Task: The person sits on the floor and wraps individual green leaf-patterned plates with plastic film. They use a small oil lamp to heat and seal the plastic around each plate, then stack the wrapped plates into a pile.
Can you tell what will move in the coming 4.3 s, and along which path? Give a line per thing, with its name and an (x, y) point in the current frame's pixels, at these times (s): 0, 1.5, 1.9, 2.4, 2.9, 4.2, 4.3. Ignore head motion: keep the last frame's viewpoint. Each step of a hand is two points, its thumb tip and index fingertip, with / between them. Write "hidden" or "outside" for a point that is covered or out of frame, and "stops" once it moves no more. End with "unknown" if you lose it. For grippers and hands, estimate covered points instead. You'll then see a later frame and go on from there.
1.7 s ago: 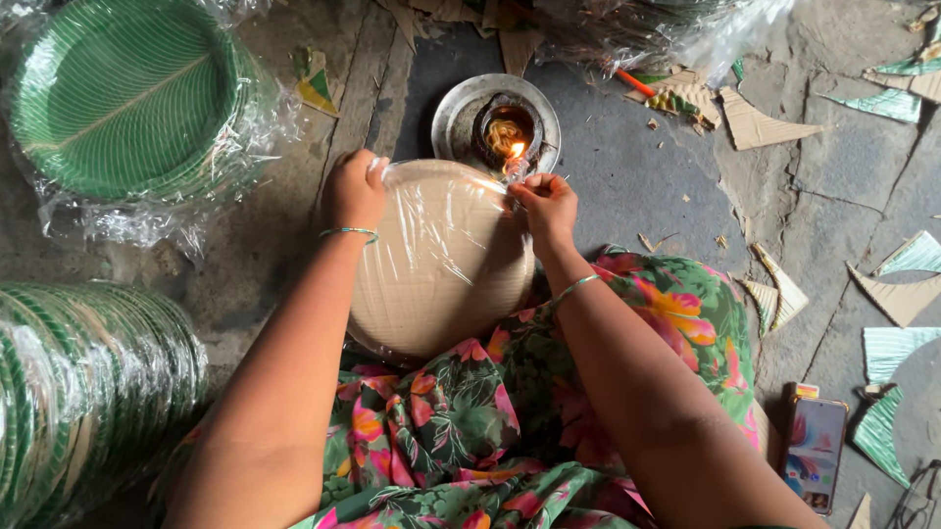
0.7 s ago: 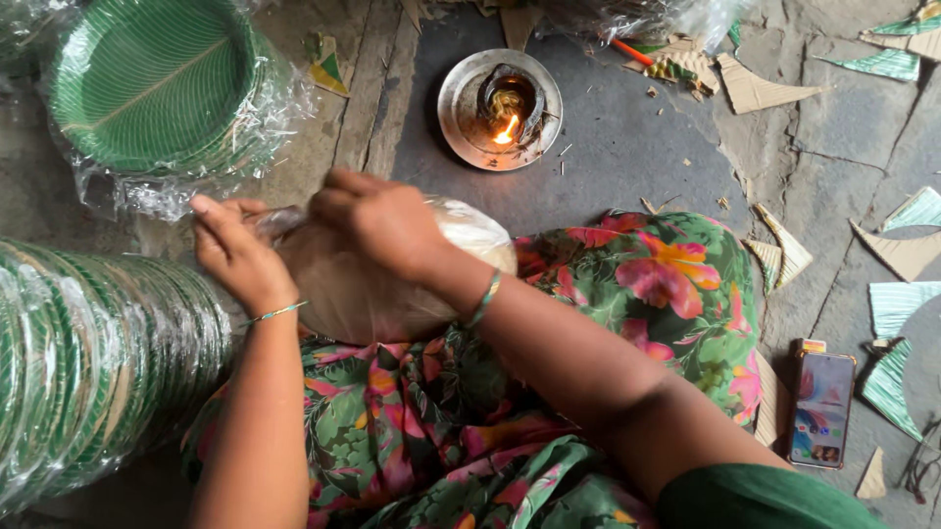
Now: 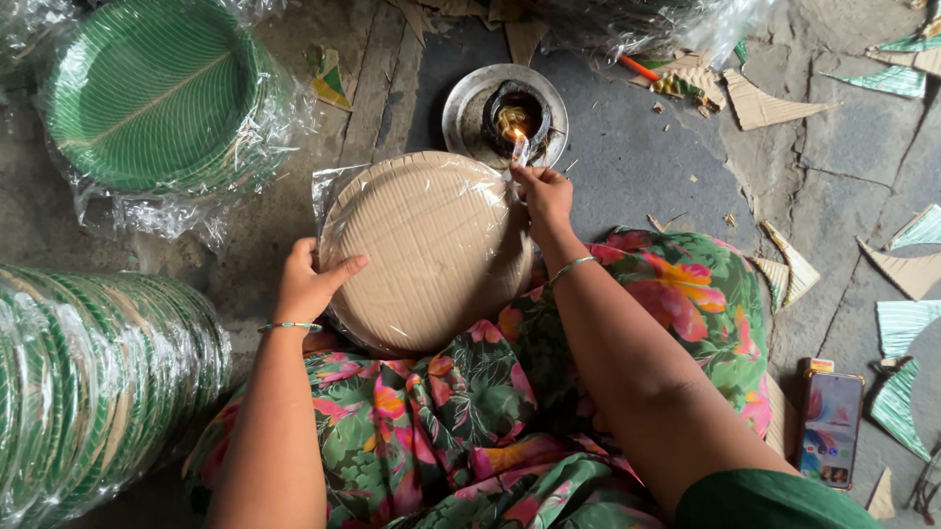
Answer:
plastic-wrapped pack of green leaf-patterned plates: (426, 253) (384, 229) (353, 42) (411, 241) (442, 247) (409, 277) (409, 278)
left hand: (363, 260)/(334, 244) (310, 317)/(300, 314) (156, 158)/(158, 159) (295, 188)/(293, 191) (341, 193)/(337, 195) (368, 171)/(363, 174) (371, 172)/(366, 172)
right hand: (510, 156)/(518, 171) (506, 249)/(513, 241) (463, 104)/(450, 102) (476, 162)/(485, 167) (510, 154)/(530, 153) (430, 211)/(422, 190) (435, 226)/(426, 194)

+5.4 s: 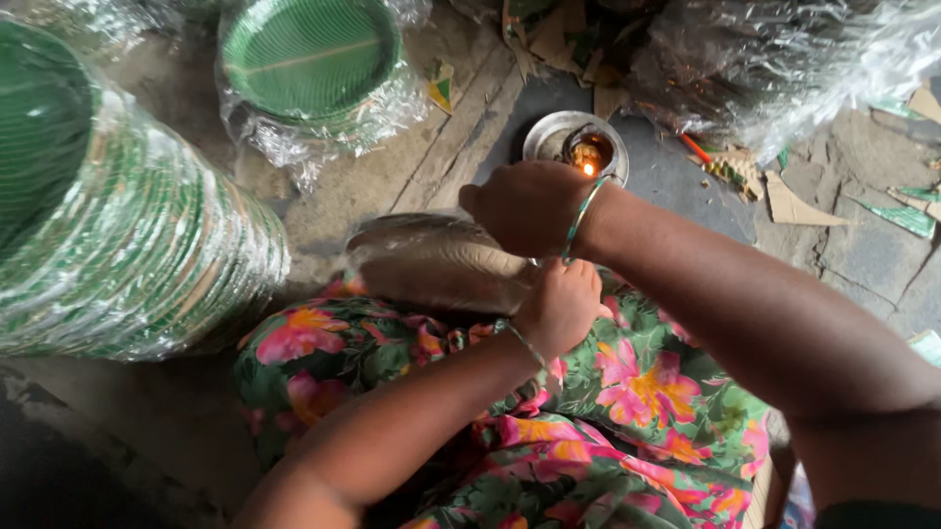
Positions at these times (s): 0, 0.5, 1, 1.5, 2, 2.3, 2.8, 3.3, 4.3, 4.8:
plastic-wrapped pack of green leaf-patterned plates: (444, 264) (460, 200) (500, 260) (499, 231) (496, 237) (491, 243) (477, 243) (371, 164) (5, 78) (5, 78)
plastic-wrapped pack of green leaf-patterned plates: (312, 56) (312, 56) (312, 56) (312, 56) (312, 56) (312, 56) (312, 56) (312, 56) (312, 56) (346, 73)
left hand: (610, 313)/(580, 282) (432, 254)/(402, 166) (487, 221)/(493, 208) (475, 151)/(474, 154) (442, 236)/(408, 201) (439, 239)/(403, 212) (397, 226)/(388, 196) (343, 257)/(322, 219) (276, 128)/(250, 76) unknown
right hand: (494, 220)/(491, 207) (482, 203)/(478, 180) (504, 201)/(493, 183) (483, 178)/(489, 169) (587, 176)/(583, 180) (580, 186)/(575, 191) (549, 218)/(555, 215) (638, 167)/(612, 178) (542, 224)/(537, 231) (545, 228)/(540, 232)

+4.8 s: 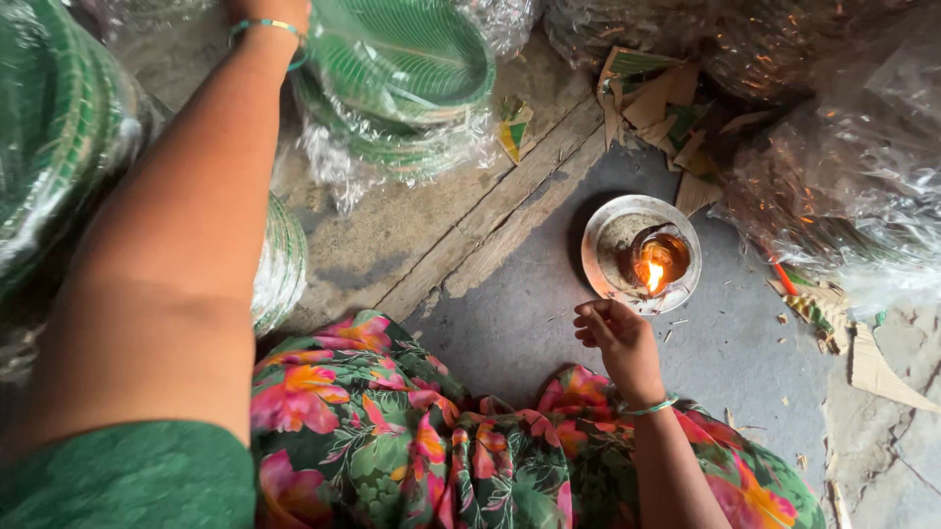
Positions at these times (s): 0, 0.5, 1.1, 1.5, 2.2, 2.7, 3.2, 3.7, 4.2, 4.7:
plastic-wrapped pack of green leaf-patterned plates: (415, 112) (455, 161) (490, 234) (487, 258) (499, 265) (630, 118) (500, 314) (523, 323) (498, 322) (480, 351)
right hand: (586, 315)/(580, 315) (565, 286)/(593, 229) (625, 347)/(620, 346) (537, 302)/(591, 284) (606, 326)/(600, 323) (627, 231)/(605, 251) (586, 288)/(597, 287) (630, 283)/(657, 296) (566, 305)/(569, 298) (439, 280)/(438, 256)

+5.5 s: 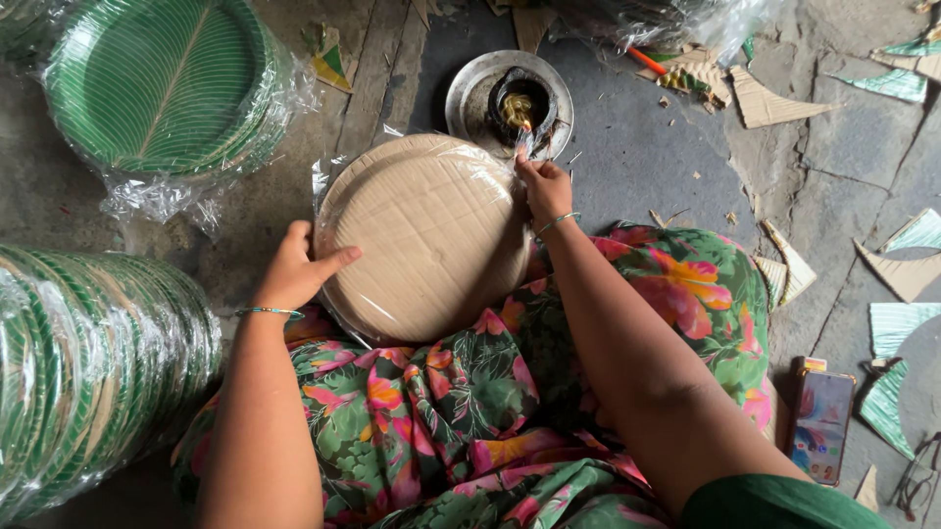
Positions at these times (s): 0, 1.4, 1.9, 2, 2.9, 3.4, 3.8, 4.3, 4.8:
plastic-wrapped pack of green leaf-patterned plates: (423, 238) (371, 210) (374, 277) (304, 27) (448, 234) (393, 269) (403, 270) (449, 225) (334, 244)
left hand: (357, 251)/(327, 231) (340, 307)/(334, 305) (85, 186)/(106, 186) (152, 150)/(166, 157) (352, 192)/(347, 196) (348, 190)/(347, 187) (354, 162)/(352, 160) (388, 234)/(352, 223) (299, 286)/(188, 241)
right hand: (516, 143)/(515, 162) (477, 241)/(480, 247) (523, 91)/(505, 93) (485, 120)/(478, 129) (525, 137)/(544, 139) (456, 213)/(445, 202) (434, 201)/(443, 193) (527, 137)/(527, 148) (531, 197)/(502, 155)

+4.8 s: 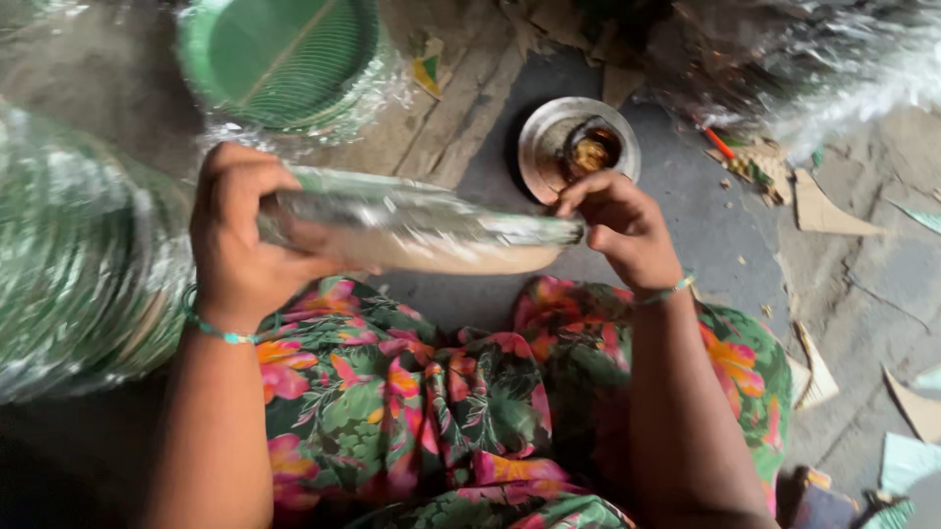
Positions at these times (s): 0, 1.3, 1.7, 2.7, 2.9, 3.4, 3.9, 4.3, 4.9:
plastic-wrapped pack of green leaf-patterned plates: (419, 223) outside outside hidden hidden hidden hidden hidden hidden
plastic-wrapped pack of green leaf-patterned plates: (279, 53) (297, 37) outside (428, 204) (426, 205) (427, 183) (542, 337) (413, 206) (488, 253)
left hand: (359, 256)/(284, 187) (197, 36)/(193, 18) outside (347, 310)/(326, 292) (382, 237)/(312, 219) (369, 235)/(374, 235) (137, 110)/(134, 84) (309, 127)/(309, 121) (457, 152)/(450, 151)
right hand: (592, 234)/(573, 190) (549, 259)/(544, 251) (512, 252)/(510, 224) (528, 251)/(540, 237) (484, 236)/(544, 209) (530, 220)/(522, 227) (742, 109)/(701, 102) (536, 187)/(531, 207) (577, 192)/(591, 191)

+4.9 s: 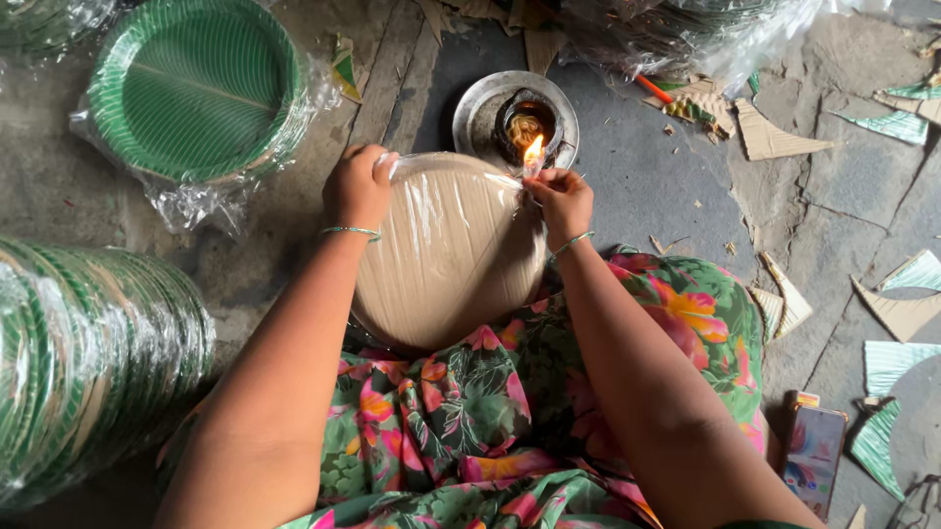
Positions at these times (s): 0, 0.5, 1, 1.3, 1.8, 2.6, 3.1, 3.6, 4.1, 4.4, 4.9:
plastic-wrapped pack of green leaf-patterned plates: (445, 253) (400, 265) (394, 297) (432, 259) (430, 251) (355, 210) (381, 206) (378, 287) (408, 252) (436, 247) (436, 247)
left hand: (392, 155)/(385, 155) (319, 166)/(315, 164) (216, 193)/(273, 214) (318, 228)/(325, 253) (362, 260)/(336, 248) (352, 302)/(335, 269) (344, 302)/(333, 310) (67, 164)/(69, 160) (282, 177)/(282, 175) (341, 183)/(337, 181) (334, 186)/(330, 188)
right hand: (523, 170)/(537, 165) (464, 224)/(461, 209) (313, 247)/(296, 229) (499, 156)/(497, 167) (523, 162)/(529, 178) (475, 208)/(477, 159) (473, 274)/(482, 258) (536, 89)/(516, 85) (495, 167)/(500, 165) (516, 173)/(516, 167) (515, 168)/(534, 165)

